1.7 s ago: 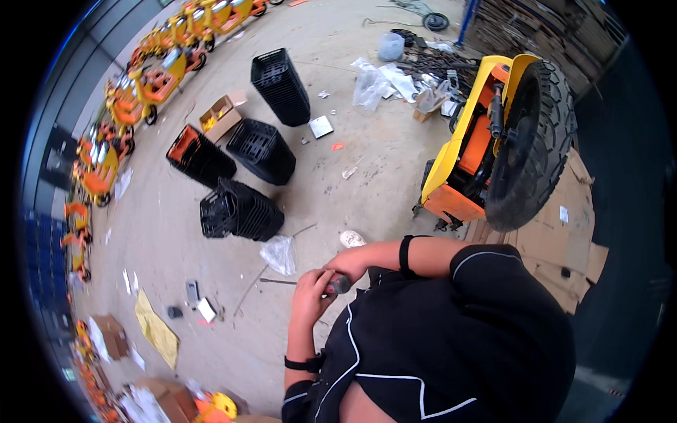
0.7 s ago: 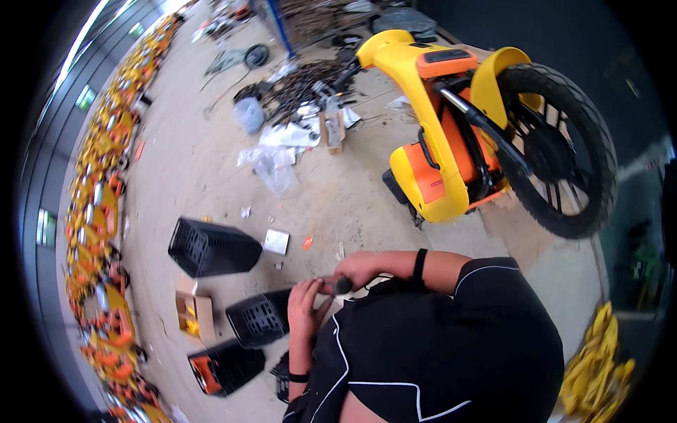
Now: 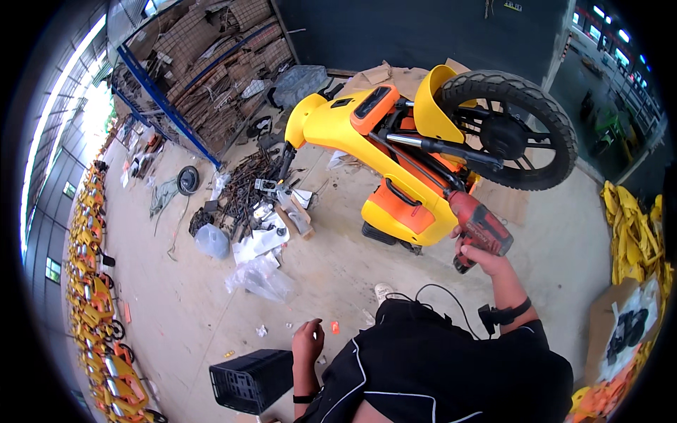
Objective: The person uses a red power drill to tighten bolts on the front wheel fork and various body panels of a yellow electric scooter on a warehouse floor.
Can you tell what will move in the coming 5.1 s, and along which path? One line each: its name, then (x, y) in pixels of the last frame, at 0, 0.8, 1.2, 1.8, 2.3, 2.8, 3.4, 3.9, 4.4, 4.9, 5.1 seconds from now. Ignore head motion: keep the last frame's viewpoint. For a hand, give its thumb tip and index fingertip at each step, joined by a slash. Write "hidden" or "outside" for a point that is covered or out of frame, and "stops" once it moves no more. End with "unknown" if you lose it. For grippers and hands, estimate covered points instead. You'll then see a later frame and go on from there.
red power drill: (479, 225) (440, 211) (392, 216) (407, 207) (412, 197) (414, 181) (426, 178) (433, 162) (416, 140) (389, 48) (373, 28)
left hand: (319, 327)/(318, 320) (332, 208)/(336, 204) (372, 160)/(384, 146) (398, 171)/(410, 160) (402, 169)/(415, 155) (406, 160)/(418, 145) (405, 157)/(418, 141) (359, 149)/(367, 138) (300, 160)/(302, 153) (305, 159)/(308, 154) (303, 164)/(306, 159)
right hand: (461, 248)/(458, 229) (416, 225)/(419, 208) (372, 222)/(383, 213) (382, 214)/(392, 203) (386, 205)/(392, 200) (392, 188)/(400, 184) (399, 191)/(409, 180) (403, 178)/(423, 162) (390, 158)/(412, 145) (379, 64)/(396, 56) (370, 44)/(384, 39)

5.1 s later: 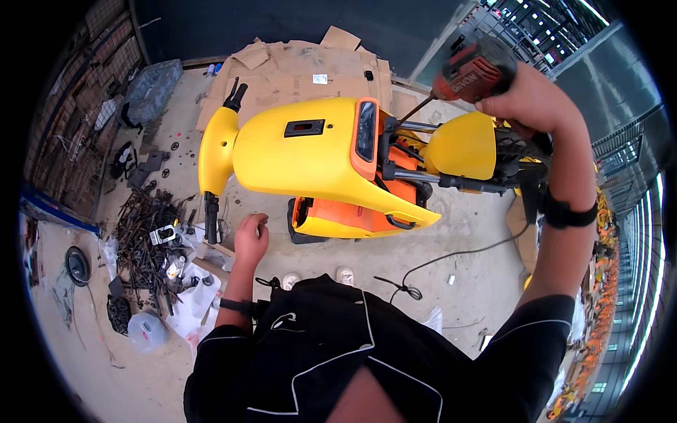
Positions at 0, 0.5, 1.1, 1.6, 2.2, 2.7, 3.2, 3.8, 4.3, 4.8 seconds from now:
red power drill: (476, 74) (434, 49) (429, 73) (512, 221) (497, 307) (496, 299) (509, 286) (502, 283) (505, 276) (515, 268)
left hand: (261, 226)/(263, 219) (240, 251)/(241, 243) (243, 249)/(246, 242) (199, 247)/(198, 242) (228, 271)/(224, 270) (263, 236)/(264, 232) (210, 263)/(210, 261) (145, 204)/(139, 200) (162, 195)/(157, 203) (165, 204)/(161, 215)
right hand: (484, 107)/(488, 98) (456, 75)/(451, 64) (458, 103)/(448, 87) (526, 228)/(533, 192) (481, 314)/(501, 296) (485, 307)/(504, 285) (507, 294)/(525, 266) (485, 304)/(514, 254) (483, 292)/(517, 244) (491, 287)/(520, 245)

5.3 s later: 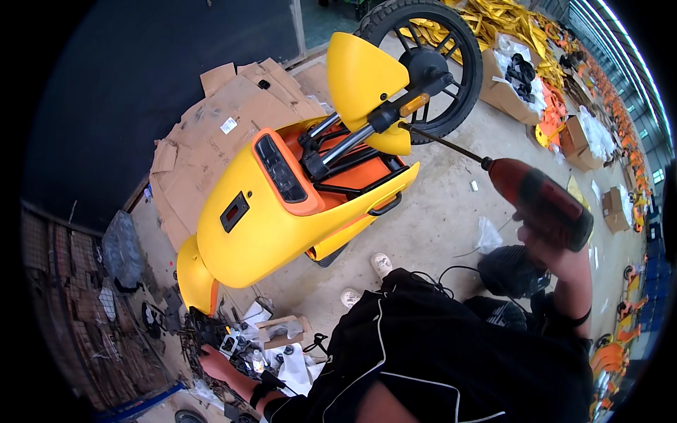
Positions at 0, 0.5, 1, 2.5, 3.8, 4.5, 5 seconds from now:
red power drill: (537, 201) (541, 206) (526, 223) (567, 220) (548, 187) (529, 207) (531, 216)
scooter front wheel and fork with yellow fender: (397, 85) (393, 85) (392, 81) (486, 84) (496, 87) (459, 79) (447, 80)
left hand: (202, 344)/(207, 353) (201, 344)/(207, 353) (201, 344)/(206, 351) (299, 348)/(296, 340) (412, 121)/(363, 71) (356, 40)/(334, 38) (339, 63)/(329, 44)
right hand: (523, 237)/(528, 192) (526, 235)/(533, 189) (512, 253)/(519, 192) (562, 244)/(564, 196) (544, 204)/(538, 185) (524, 222)/(532, 184) (525, 230)/(535, 192)

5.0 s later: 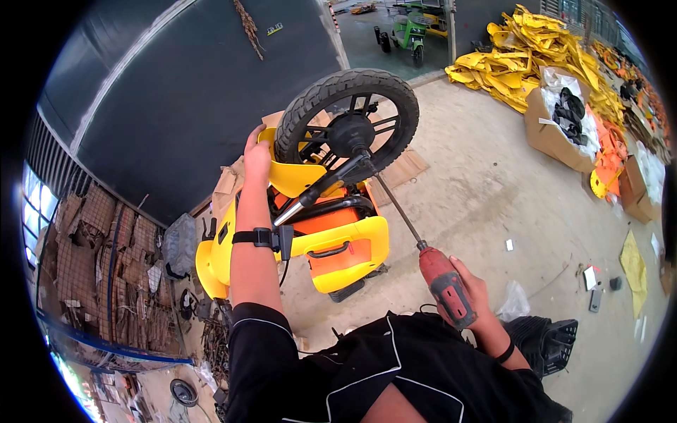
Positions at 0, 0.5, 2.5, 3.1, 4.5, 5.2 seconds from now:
right hand: (438, 301)/(453, 256) (440, 299)/(451, 256) (439, 293)/(437, 261) stops

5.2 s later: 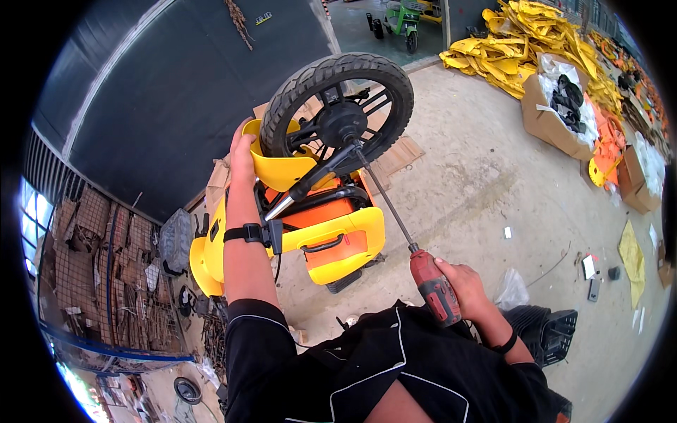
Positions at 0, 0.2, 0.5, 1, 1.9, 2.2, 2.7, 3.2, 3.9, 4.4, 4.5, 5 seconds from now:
red power drill: (434, 287) (435, 288) (438, 285) (449, 278) (322, 319) (246, 337) (190, 272) (161, 252) (140, 255) (140, 262) (143, 263) (140, 271)
scooter front wheel and fork with yellow fender: (324, 132) (324, 132) (322, 131) (323, 136) (258, 162) stops
left hand: (250, 135)/(253, 118) (250, 135)/(253, 118) (248, 134)/(251, 118) (239, 137)/(246, 134) (324, 412)/(323, 414) (277, 385)/(279, 382) (317, 409)/(316, 408) (269, 362)/(272, 362) (284, 359)/(287, 361) (261, 346)/(263, 347) stops
right hand: (437, 296)/(438, 258) (437, 298)/(438, 260) (436, 299)/(439, 260) (445, 294)/(451, 257) (334, 331)/(310, 306) (256, 348)/(236, 326) (198, 290)/(191, 270) (167, 262)/(167, 253) (145, 257)/(149, 254) (143, 256)/(139, 251) (145, 250)/(138, 248) (139, 257)/(135, 258)

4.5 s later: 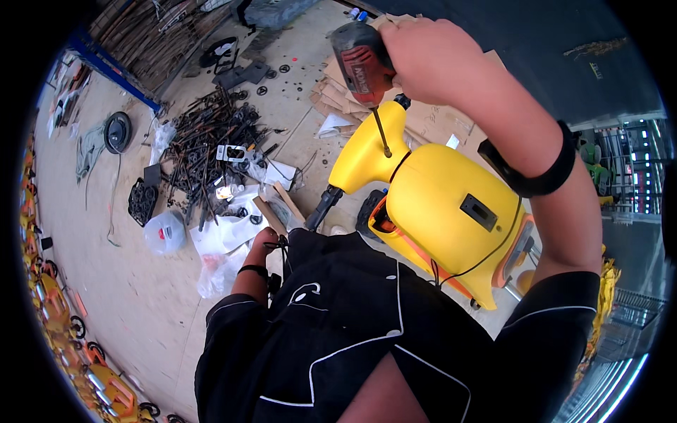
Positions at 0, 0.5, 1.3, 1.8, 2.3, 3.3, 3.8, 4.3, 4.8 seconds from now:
red power drill: (363, 63) (344, 69) (360, 80) (382, 83) (403, 87) (420, 90) (414, 83) (409, 111) (291, 286)
left hand: (277, 238)/(273, 237) (270, 228)/(267, 227) (277, 101)/(281, 90) (377, 34)/(376, 40) (405, 41)/(399, 42) (426, 47)/(422, 51) (434, 79)/(412, 57) (415, 133)/(400, 103) (297, 304)/(275, 280)
right hand: (410, 73)/(398, 41) (385, 59)/(376, 46) (407, 70)/(395, 57) (422, 74)/(410, 56) (437, 81)/(430, 61) (455, 90)/(449, 70) (450, 95)/(454, 82) (470, 189)/(495, 165) (463, 249)/(474, 234)

